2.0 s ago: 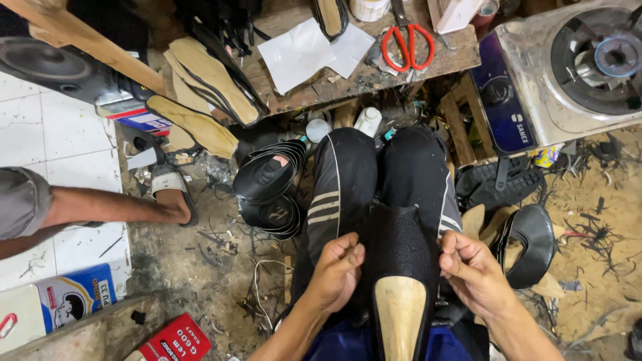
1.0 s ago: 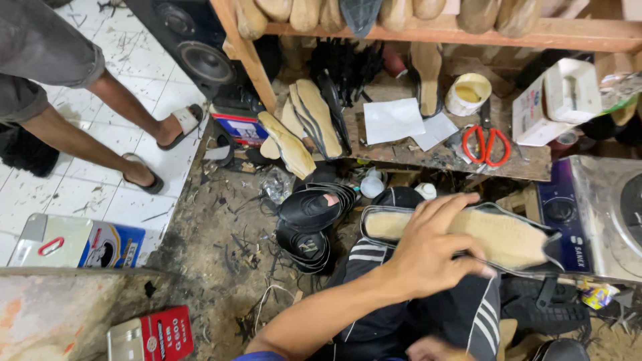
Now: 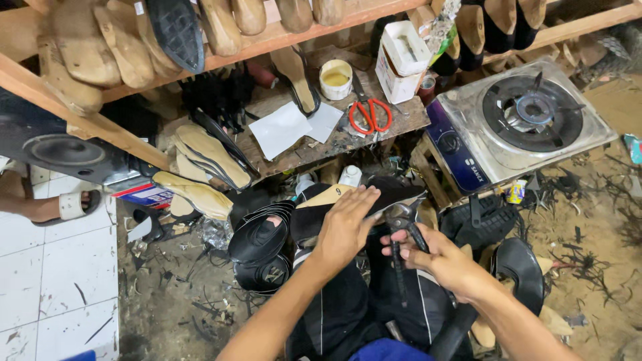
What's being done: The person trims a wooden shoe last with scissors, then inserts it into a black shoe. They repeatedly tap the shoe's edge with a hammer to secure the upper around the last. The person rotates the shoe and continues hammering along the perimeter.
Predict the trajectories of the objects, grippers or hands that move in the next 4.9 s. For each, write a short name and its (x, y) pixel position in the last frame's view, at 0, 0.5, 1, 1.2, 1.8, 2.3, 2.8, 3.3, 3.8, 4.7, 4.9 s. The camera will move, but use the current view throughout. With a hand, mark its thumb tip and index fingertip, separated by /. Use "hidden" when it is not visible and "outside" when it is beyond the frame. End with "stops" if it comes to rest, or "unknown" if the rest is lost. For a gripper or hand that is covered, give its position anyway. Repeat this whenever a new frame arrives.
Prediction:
black shoe upper on a wooden last: (359, 204) (369, 206) (369, 207) (370, 201) (371, 166) (343, 203) (354, 205) (354, 197) (356, 201) (358, 199) (368, 207)
metal lasting pliers with black handles: (403, 246) (411, 232) (417, 234) (416, 223) (424, 244) (362, 252) (356, 258) (343, 244) (357, 237) hidden hidden
left hand: (375, 216)/(376, 189) (375, 214)/(385, 186) (399, 200)/(399, 179) (389, 214)/(400, 178) (370, 180)/(350, 140) (311, 226)/(301, 205) (321, 249)/(317, 225) (320, 222)/(318, 202) (332, 241)/(321, 200) (331, 239)/(313, 209) (333, 244)/(326, 217)
right hand: (404, 252)/(396, 240) (402, 240)/(411, 230) (413, 248)/(419, 231) (409, 229)/(416, 227) (421, 237)/(409, 236) (355, 266)/(353, 260) (348, 272)/(359, 262) (337, 254)/(348, 244) (353, 247)/(363, 244) (388, 296)/(376, 281) (447, 193)/(452, 165)

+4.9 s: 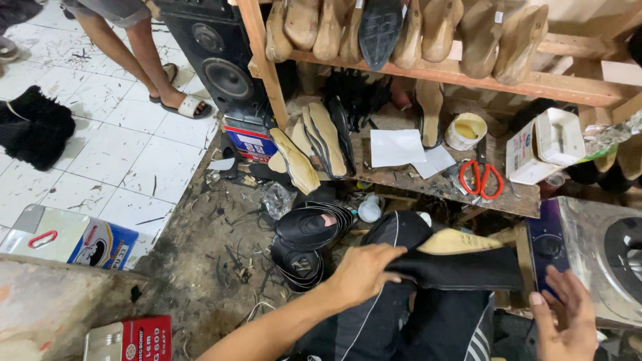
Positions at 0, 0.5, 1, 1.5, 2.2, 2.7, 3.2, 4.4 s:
black shoe upper on a wooden last: (453, 263) (437, 259) (435, 271) outside outside (426, 275) (462, 280) (476, 278)
metal lasting pliers with black handles: hidden hidden hidden hidden hidden hidden (435, 358) (515, 326)
left hand: (399, 276)/(406, 248) (404, 266)/(407, 245) (428, 281)/(431, 255) (432, 282)/(446, 270) (438, 278)/(454, 264) (428, 243)/(432, 218) (477, 277)/(486, 239) (479, 275)/(495, 255)
right hand: (532, 298)/(553, 274) (458, 315)/(469, 299) (510, 320)/(499, 312) outside outside outside/(382, 354) (441, 353)/(432, 332) (508, 329)/(502, 324)

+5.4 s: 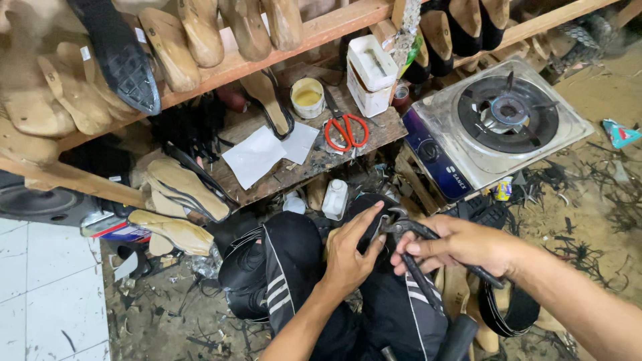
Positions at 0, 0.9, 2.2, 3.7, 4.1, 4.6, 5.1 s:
black shoe upper on a wooden last: (366, 233) (362, 230) (372, 231) (367, 250) (368, 251) (368, 253) (365, 256)
metal lasting pliers with black handles: (421, 251) (407, 233) (396, 237) (399, 231) stops
left hand: (383, 236)/(380, 204) (382, 231)/(379, 194) (386, 236)/(379, 191) (373, 219)/(377, 199) (375, 215)/(380, 199) stops
right hand: (416, 245)/(408, 251) (397, 243)/(404, 245) (423, 269)/(411, 249) (418, 243)/(417, 231) (408, 242)/(418, 229) (407, 242)/(418, 230) (398, 248)/(401, 225)

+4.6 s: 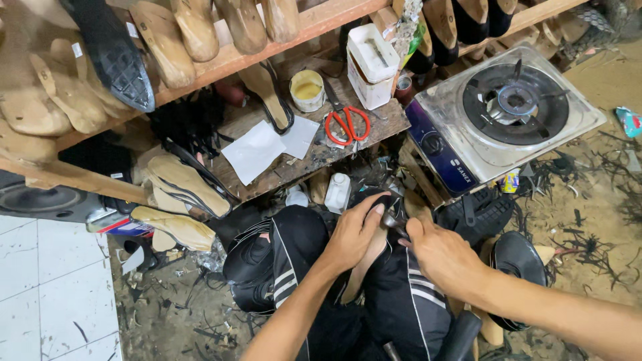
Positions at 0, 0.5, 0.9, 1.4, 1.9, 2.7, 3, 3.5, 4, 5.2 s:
black shoe upper on a wooden last: (369, 249) (366, 251) (364, 251) (355, 256) (351, 255) (352, 264) (351, 264) (353, 263) (357, 260) (348, 282)
metal lasting pliers with black handles: (401, 231) (403, 230) (396, 241) (396, 344) (396, 344) (396, 344) (396, 344) hidden hidden (369, 227)
cobbler's hammer with a black handle: (460, 336) (460, 336) (460, 336) (469, 331) (508, 262) (378, 233) (374, 218) (374, 240) hidden hidden
left hand: (379, 209)/(386, 195) (378, 209)/(386, 199) (375, 206)/(385, 196) (353, 218)/(360, 196) (355, 223)/(358, 206) (355, 224)/(358, 203) (351, 224)/(352, 192) (307, 193)/(352, 187) (345, 212)/(353, 197) (326, 236)/(333, 221)
right hand: (409, 237)/(421, 225) (400, 243)/(403, 219) (395, 262)/(404, 249) (462, 344)/(449, 335) (423, 272)/(429, 249) (378, 249)/(388, 237) (375, 250)/(387, 234) (387, 267)/(390, 250) (396, 316)/(399, 309) (349, 248)/(369, 239)

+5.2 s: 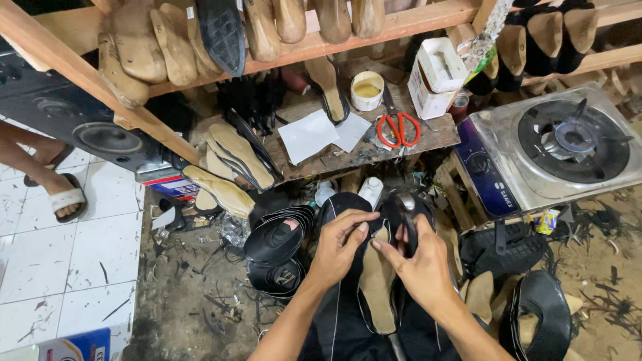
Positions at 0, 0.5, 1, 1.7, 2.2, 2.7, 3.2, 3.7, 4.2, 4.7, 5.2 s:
black shoe upper on a wooden last: (379, 276) (376, 277) (363, 225) (385, 228) (357, 218) (368, 222) (377, 222) (365, 216) (364, 222) (365, 226) (369, 230)
metal lasting pliers with black handles: (409, 229) (405, 228) (442, 240) (439, 232) (400, 231) (410, 178) (423, 231) (392, 216) (403, 226) (409, 241) (389, 232)
left hand: (367, 227)/(377, 215) (374, 236)/(372, 226) (372, 226)/(363, 190) (397, 232)/(398, 194) (365, 210)/(354, 180) (375, 214)/(362, 185) (388, 219)/(379, 186) (364, 211)/(372, 173) (355, 210)/(344, 151) (352, 222)/(337, 160) (354, 226)/(335, 168)
right hand: (385, 244)/(407, 240) (389, 242)/(403, 244) (432, 255)/(425, 249) (438, 265)/(438, 237) (383, 254)/(385, 250) (398, 200)/(408, 189) (418, 261)/(405, 247) (398, 232)/(407, 209) (396, 258)/(402, 233) (400, 265)/(395, 253) (399, 261)/(401, 236)

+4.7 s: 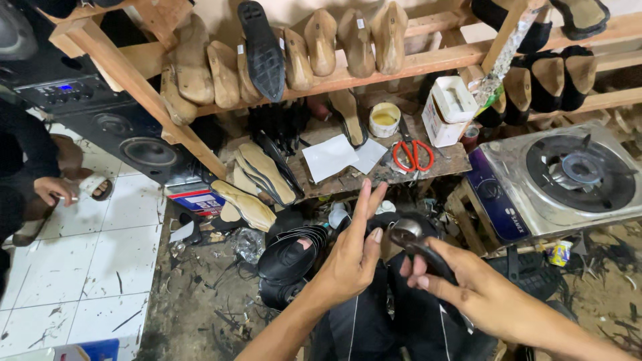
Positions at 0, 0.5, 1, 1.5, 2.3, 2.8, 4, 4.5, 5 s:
black shoe upper on a wooden last: (386, 239) (391, 242) (390, 246) (380, 246) (372, 251) (364, 253) (401, 293) (401, 296) (404, 301)
metal lasting pliers with black handles: (426, 256) (406, 248) (392, 261) (378, 273) (373, 284) (356, 298) (395, 355) (395, 355) hidden
cobbler's hammer with a black handle: (479, 351) (479, 351) (479, 351) (479, 351) (479, 351) (479, 351) (609, 325) (503, 271) (446, 253)
left hand: (374, 235)/(363, 178) (376, 238)/(362, 185) (367, 242)/(362, 189) (360, 250)/(361, 206) (352, 261)/(354, 223) (342, 267)/(344, 240) (391, 212)/(421, 241) (388, 212)/(422, 241) (394, 215)/(421, 241)
right hand: (418, 279)/(412, 267) (416, 276)/(418, 253) (403, 281)/(405, 265) (400, 293)/(397, 277) (370, 306)/(377, 297) (353, 314)/(359, 298) (523, 327)/(519, 305) (477, 291)/(480, 277) (443, 286)/(448, 275)

